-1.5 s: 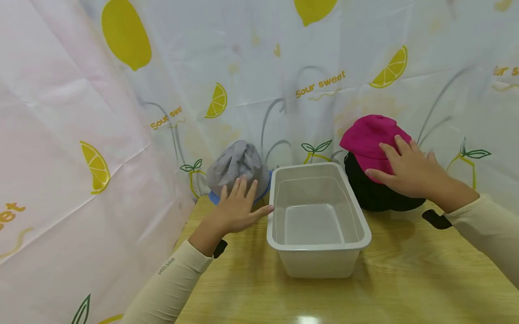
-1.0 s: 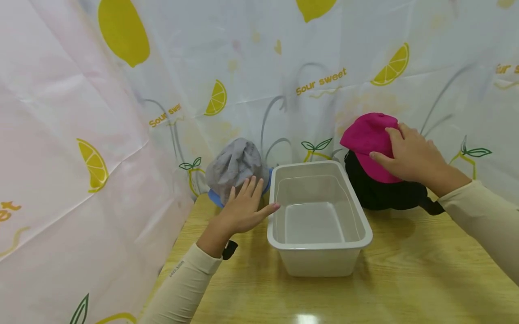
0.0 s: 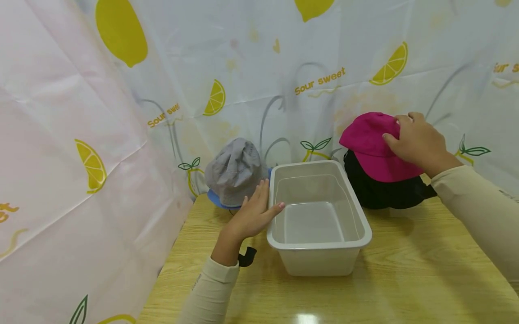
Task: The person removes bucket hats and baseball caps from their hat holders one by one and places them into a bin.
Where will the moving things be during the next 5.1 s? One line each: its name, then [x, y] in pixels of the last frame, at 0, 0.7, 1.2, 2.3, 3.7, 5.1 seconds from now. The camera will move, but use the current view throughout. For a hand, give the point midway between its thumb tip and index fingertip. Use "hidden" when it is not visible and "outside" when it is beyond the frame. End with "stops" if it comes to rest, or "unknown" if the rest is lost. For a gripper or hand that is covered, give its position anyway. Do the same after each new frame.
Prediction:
magenta baseball cap: [377, 144] [378, 144] [377, 142] [372, 124] [343, 140] [319, 166]
right hand: [389, 127] [385, 126] [388, 122] [389, 96] [360, 113] [333, 142]

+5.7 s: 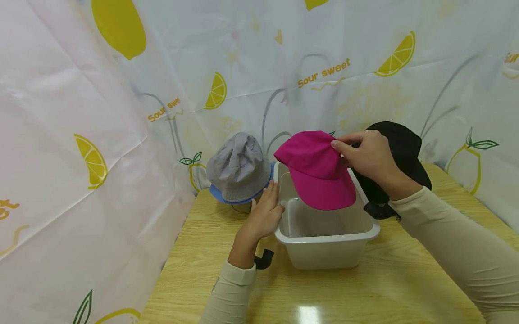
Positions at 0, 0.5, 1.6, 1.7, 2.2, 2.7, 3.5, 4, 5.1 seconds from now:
magenta baseball cap: [316, 167] [317, 173] [318, 184] [318, 184] [316, 190] [316, 196] [314, 202] [315, 206] [315, 209]
right hand: [328, 143] [329, 150] [328, 165] [326, 166] [323, 172] [322, 178] [322, 185] [315, 184] [317, 174]

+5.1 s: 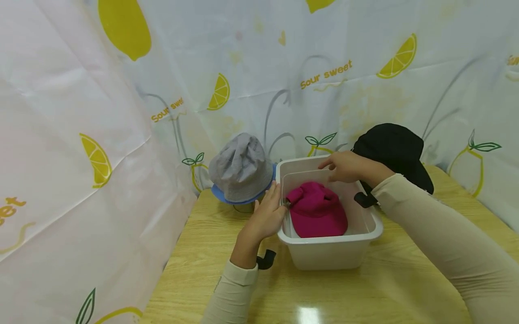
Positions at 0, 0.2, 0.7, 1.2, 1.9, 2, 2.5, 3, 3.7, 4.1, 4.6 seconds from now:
right hand: [319, 175] [321, 172] [328, 161] [340, 150] [392, 139] [399, 141] [401, 145] [405, 148] [405, 156] stops

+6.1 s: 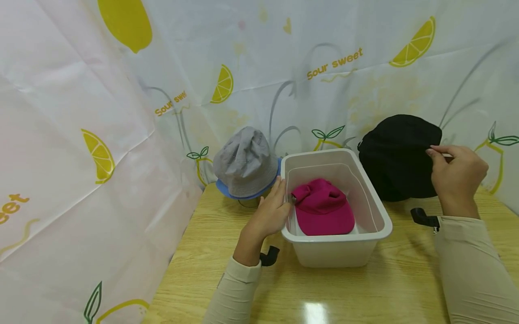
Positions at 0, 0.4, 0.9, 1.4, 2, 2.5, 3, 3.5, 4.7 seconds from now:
black baseball cap: [401, 155] [401, 155] [406, 150] [411, 138] [412, 131] [413, 117] [406, 109] [401, 107] [377, 121]
right hand: [431, 145] [429, 143] [439, 136] [442, 121] [443, 110] [446, 99] [444, 92] [439, 92] [408, 103]

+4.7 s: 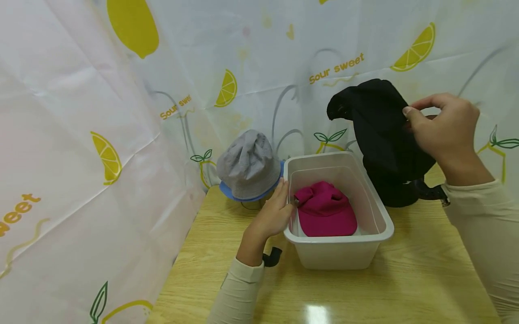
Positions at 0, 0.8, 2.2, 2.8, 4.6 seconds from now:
black baseball cap: [379, 123] [356, 132] [335, 162] [333, 168] hidden
right hand: [408, 107] [382, 120] [357, 148] [352, 156] unknown

